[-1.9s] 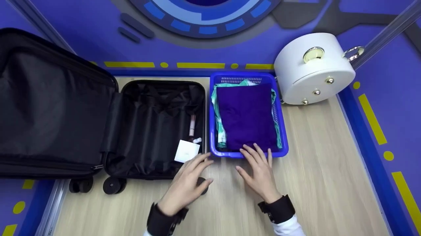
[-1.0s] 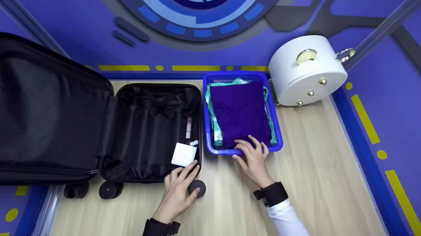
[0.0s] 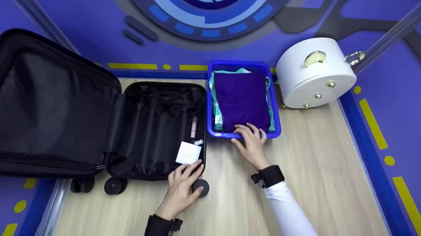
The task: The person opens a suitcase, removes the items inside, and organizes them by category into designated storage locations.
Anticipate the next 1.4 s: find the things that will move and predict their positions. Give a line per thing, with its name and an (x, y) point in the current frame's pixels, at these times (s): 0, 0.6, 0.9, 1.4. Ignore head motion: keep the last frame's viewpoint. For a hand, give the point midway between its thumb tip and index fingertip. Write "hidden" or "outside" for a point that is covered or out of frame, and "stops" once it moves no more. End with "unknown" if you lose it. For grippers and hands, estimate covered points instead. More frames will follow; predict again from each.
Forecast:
right hand: (235, 138) (309, 85) (350, 58) (356, 57)

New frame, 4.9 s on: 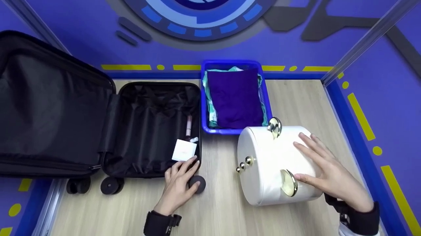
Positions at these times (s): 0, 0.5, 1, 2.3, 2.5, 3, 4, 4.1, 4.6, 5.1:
small white square box: (184, 150) (184, 150) (184, 150) (184, 150) (184, 150) (184, 150) (185, 153) (184, 152) (187, 136) (208, 135)
left hand: (201, 174) (220, 169) (253, 164) (226, 164) (226, 165) (196, 139) (189, 146) (189, 147) (189, 131) (209, 124)

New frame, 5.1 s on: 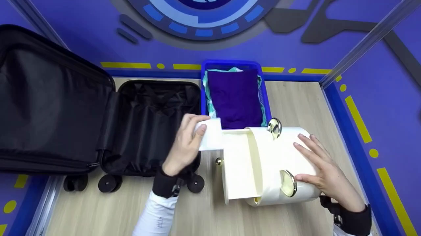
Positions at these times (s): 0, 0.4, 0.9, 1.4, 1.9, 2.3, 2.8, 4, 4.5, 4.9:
small white square box: (209, 134) (232, 142) (251, 156) (246, 164) (245, 164) (245, 165) (245, 165) (245, 165) hidden hidden
left hand: (210, 124) (238, 147) (250, 158) (245, 167) (247, 166) (241, 150) (223, 156) (237, 165) (251, 164) (253, 164)

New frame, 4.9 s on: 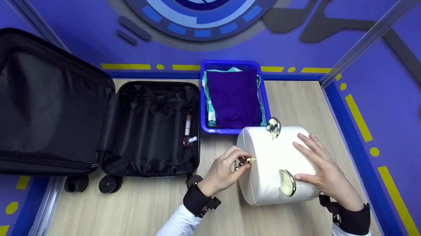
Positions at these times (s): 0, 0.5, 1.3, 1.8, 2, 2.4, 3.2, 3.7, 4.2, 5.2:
dark red nail polish bottle with white cap: (189, 141) (189, 141) (189, 141) (189, 141) (189, 141) (189, 141) (189, 141) (189, 141) (191, 139) (190, 122)
left hand: (252, 163) (246, 166) (245, 169) (234, 168) (227, 168) (222, 169) (212, 141) (201, 122) (196, 141) (197, 125)

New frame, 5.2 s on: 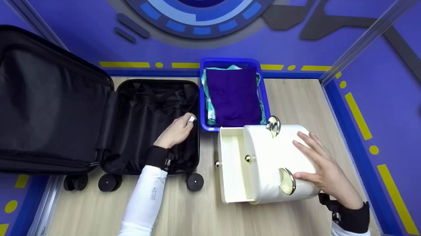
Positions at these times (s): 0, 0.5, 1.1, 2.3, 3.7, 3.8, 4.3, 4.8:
dark red nail polish bottle with white cap: (189, 121) (211, 125) (235, 153) hidden (234, 165) stops
left hand: (197, 123) (216, 128) (237, 157) (242, 165) (221, 163) (221, 165) (222, 166) (228, 168)

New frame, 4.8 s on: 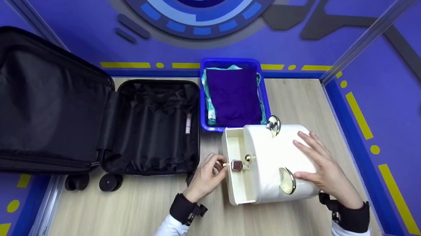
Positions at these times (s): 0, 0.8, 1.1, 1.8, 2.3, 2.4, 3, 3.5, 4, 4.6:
left hand: (228, 167) (245, 166) (246, 165) (240, 169) (240, 170) (241, 170) (240, 169) (236, 169) (216, 171) (210, 171)

